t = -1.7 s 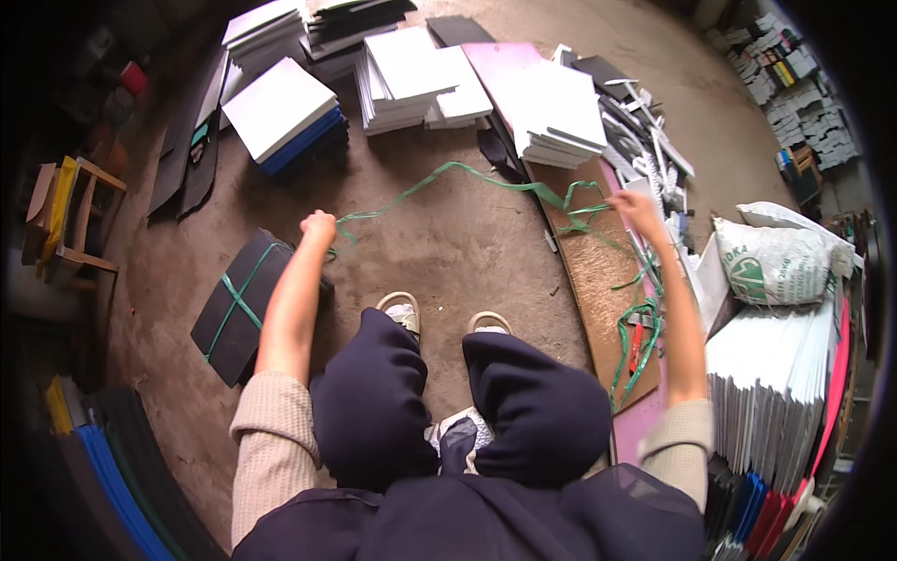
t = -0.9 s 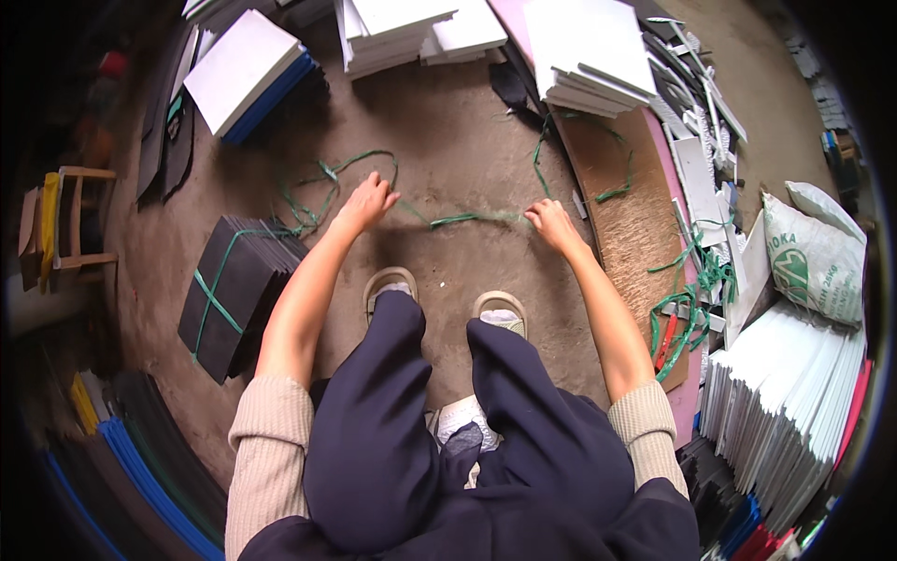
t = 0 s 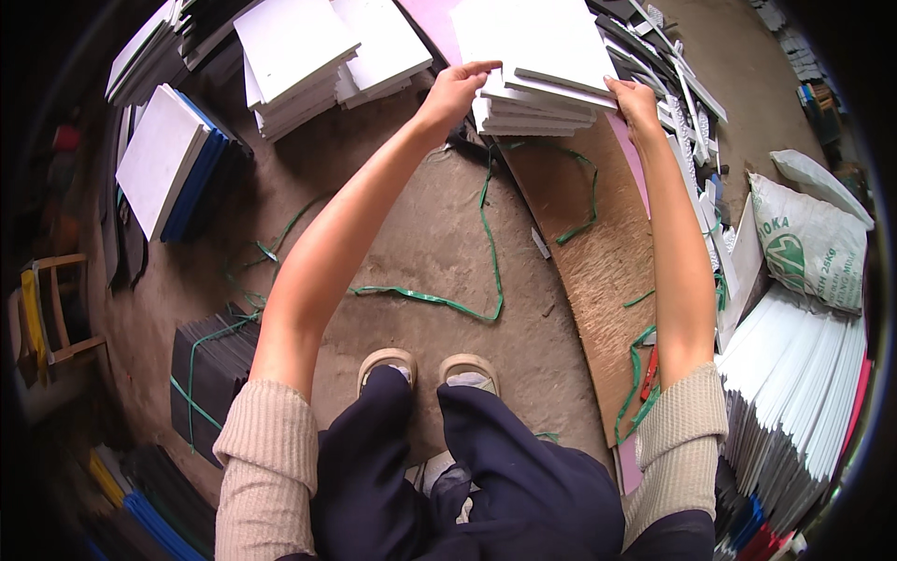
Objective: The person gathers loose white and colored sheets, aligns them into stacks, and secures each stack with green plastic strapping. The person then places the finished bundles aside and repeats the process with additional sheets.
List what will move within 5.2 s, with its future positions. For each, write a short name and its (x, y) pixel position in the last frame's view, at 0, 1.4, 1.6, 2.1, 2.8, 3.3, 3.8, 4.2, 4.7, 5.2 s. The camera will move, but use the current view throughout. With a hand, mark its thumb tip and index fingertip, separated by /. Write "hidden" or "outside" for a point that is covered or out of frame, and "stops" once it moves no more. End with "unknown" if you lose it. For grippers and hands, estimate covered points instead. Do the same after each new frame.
green plastic strap: (435, 300) (435, 300) (414, 292) (478, 253) (474, 274) stops
stack of white sheets: (549, 42) (339, 248) (318, 263) (383, 227) (388, 246) stops
batch of white sheets: hidden (511, 61) (511, 61) (511, 61) (519, 64) (522, 68) (515, 67) (473, 125) (383, 236) (387, 241)
left hand: (487, 78)/(502, 69) (317, 282)/(294, 239) (309, 286)/(285, 246) (374, 252)/(342, 212) (472, 120)/(479, 100) (461, 112)/(478, 97) (462, 102)/(463, 102) (450, 150)/(415, 120) (362, 270)/(332, 229) (461, 131)/(447, 106)
right hand: (600, 79)/(605, 86) (400, 241)/(405, 230) (423, 287)/(432, 265) (486, 197)/(495, 182) (575, 104)/(581, 107) (571, 99)/(581, 101) (558, 98)/(563, 107) (523, 192)/(528, 181) (420, 261)/(436, 235) (557, 117)/(583, 110)

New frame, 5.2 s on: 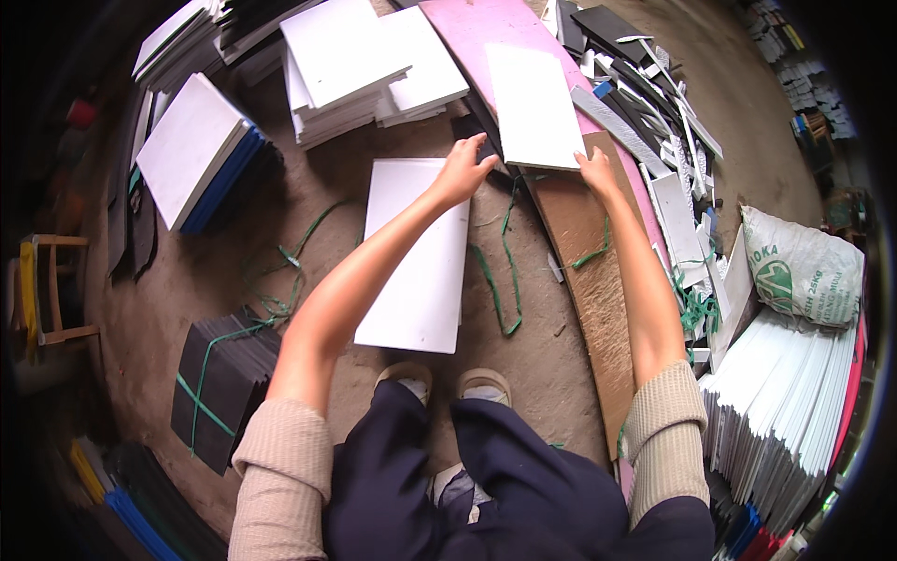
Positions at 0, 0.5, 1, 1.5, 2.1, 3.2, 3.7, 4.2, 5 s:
thin batch of white sheets: (535, 107) (540, 116) (410, 242) (417, 245) (417, 245) (417, 245) hidden hidden hidden
batch of white sheets: (345, 50) (345, 50) (345, 50) (345, 50) (330, 44) (345, 81) (405, 230) (414, 250) (414, 250)
left hand: (492, 160)/(479, 136) (505, 157)/(500, 135) (376, 304)/(362, 268) (312, 155)/(308, 138) (310, 115)/(309, 93) (320, 101)/(319, 114) (377, 266)/(353, 223) (375, 237)/(340, 201) (303, 132)/(285, 108)
right hand: (572, 153)/(594, 147) (564, 130)/(559, 140) (454, 231)/(459, 230) (436, 111)/(448, 97) (408, 56)/(426, 51) (395, 102)/(403, 105) (439, 234)/(473, 201) (466, 200)/(503, 171) (381, 79)/(392, 75)

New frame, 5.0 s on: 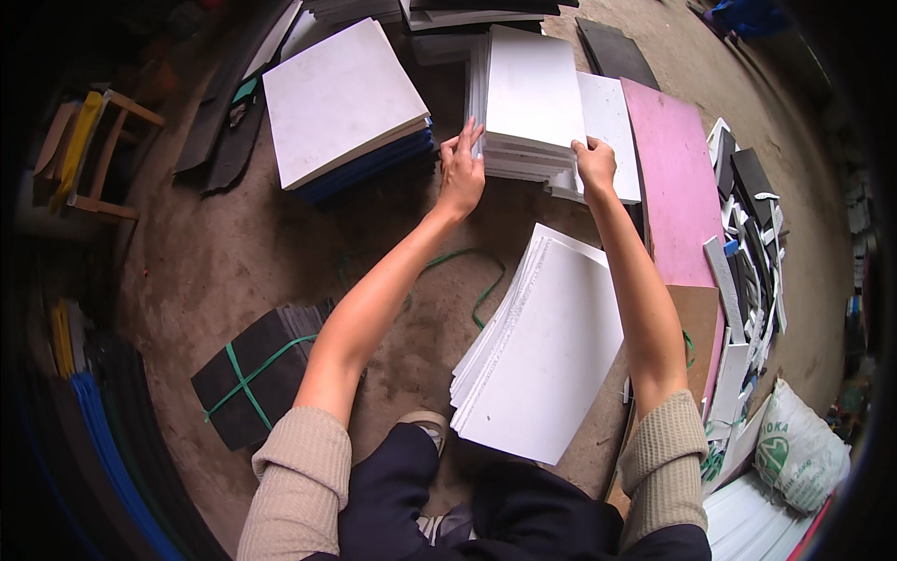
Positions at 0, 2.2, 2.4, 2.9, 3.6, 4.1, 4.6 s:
batch of white sheets: (533, 90) (560, 349) (560, 349) (560, 349) (560, 349) hidden hidden
batch of white sheets: hidden (517, 113) (526, 108) (513, 106) (709, 258) (627, 330) (566, 337)
left hand: (480, 157)/(473, 120) (478, 194)/(458, 171) (483, 169)/(466, 153) (481, 133)/(479, 140) (501, 336)/(480, 284) (534, 286)/(509, 252) (528, 338)/(504, 286)
right hand: (574, 144)/(582, 143) (589, 156)/(600, 144) (549, 155)/(560, 159) (546, 146)/(552, 156) (757, 305)/(766, 272) (671, 386)/(699, 350) (576, 358)/(632, 337)

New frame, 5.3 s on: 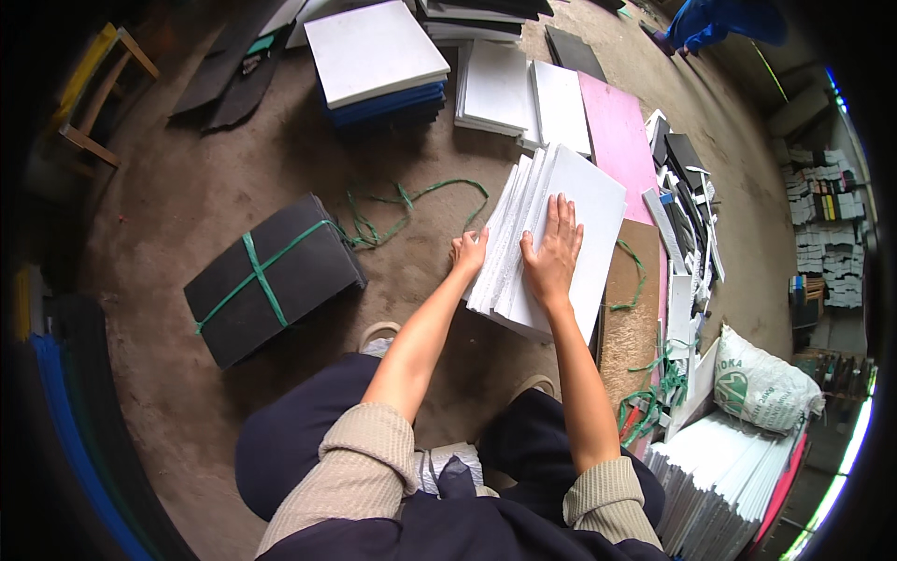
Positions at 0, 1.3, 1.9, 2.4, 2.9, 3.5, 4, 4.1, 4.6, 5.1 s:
stack of white sheets: (549, 241) (506, 247) (571, 191) (541, 207) (517, 259) (512, 263) (528, 222) (523, 224) stops
left hand: (488, 228)/(475, 234) (476, 234)/(442, 200) (509, 220)/(480, 149) (485, 236)/(472, 191) (499, 251)/(469, 200) (493, 256)/(446, 218) (481, 253)/(455, 192) (468, 250)/(440, 193) (503, 201)/(444, 163) (500, 212)/(447, 170)
right hand: (529, 236)/(558, 199) (541, 253)/(549, 245) (563, 264)/(611, 251) (555, 264)/(599, 257) (544, 271)/(593, 260) (551, 271)/(574, 262) (549, 300)/(582, 270) (554, 305)/(576, 268) (540, 222)/(608, 212) (525, 227)/(599, 209)

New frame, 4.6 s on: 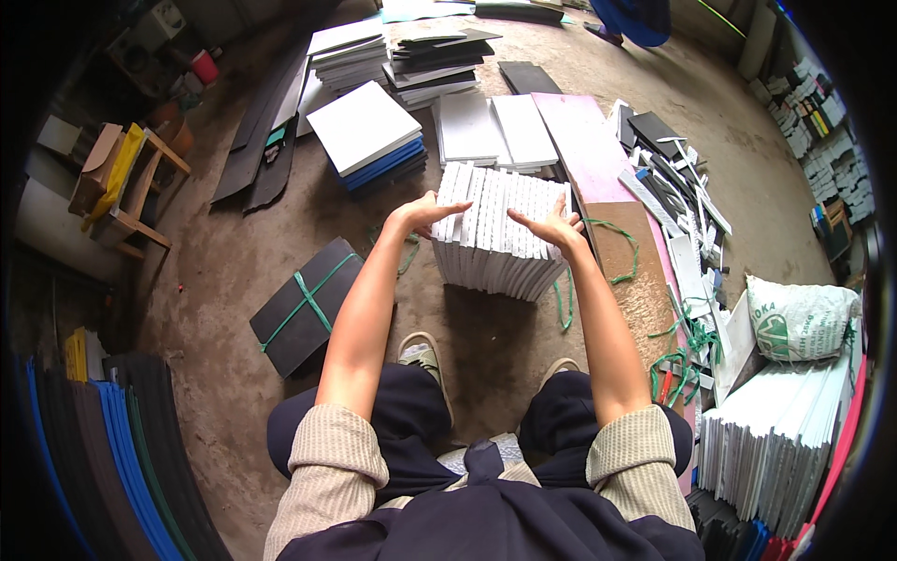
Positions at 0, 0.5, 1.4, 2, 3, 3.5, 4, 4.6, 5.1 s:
green plastic strap: (565, 306) (565, 306) (565, 306) (565, 306) (565, 306) (565, 306) (573, 261) (553, 275) (542, 192)
stack of white sheets: (502, 224) (500, 226) (498, 229) (509, 234) (545, 245) (505, 234) stops
left hand: (473, 209)/(432, 198) (476, 220)/(436, 202) (463, 278)/(434, 248) (472, 240)/(454, 211) (509, 247)/(490, 227) (465, 240)/(475, 252) (527, 212)/(520, 182) (526, 232)/(526, 201) (509, 213)/(500, 182)
right hand: (506, 217)/(569, 197) (499, 226)/(561, 197) (543, 296)/(544, 283) (563, 231)/(566, 233) (590, 224)/(601, 225) (512, 251)/(512, 238) (593, 234)/(589, 233) (555, 283)/(557, 284) (528, 175)/(536, 187)

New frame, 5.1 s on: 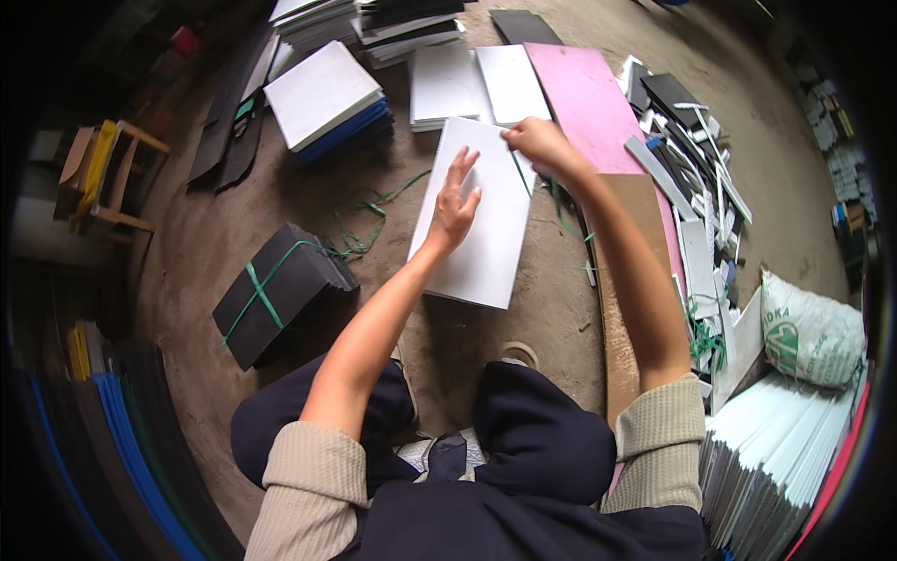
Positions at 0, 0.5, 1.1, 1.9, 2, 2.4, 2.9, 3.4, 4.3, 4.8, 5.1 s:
green plastic strap: (519, 165) (503, 190) (530, 197) (512, 168) (502, 173) (480, 185) (492, 199) (516, 180) (484, 202) (477, 193) (479, 196)
left hand: (476, 191)/(466, 152) (397, 189)/(386, 179) (369, 209)/(372, 222) (473, 169)/(481, 178) (483, 173)/(488, 178) (480, 170)/(478, 178) (501, 183)/(492, 179) (475, 168)/(471, 168) (471, 188)/(471, 188) (455, 226)/(449, 226) (451, 252)/(463, 266)
right hand: (503, 143)/(513, 158) (460, 186)/(467, 189) (470, 184)/(477, 188) (509, 175)/(489, 159) (504, 189)/(491, 161) (477, 192)/(475, 165) (498, 190)/(493, 191) (632, 185)/(626, 198) (503, 191)/(514, 186) (503, 158)/(512, 151) (495, 152)/(499, 146)

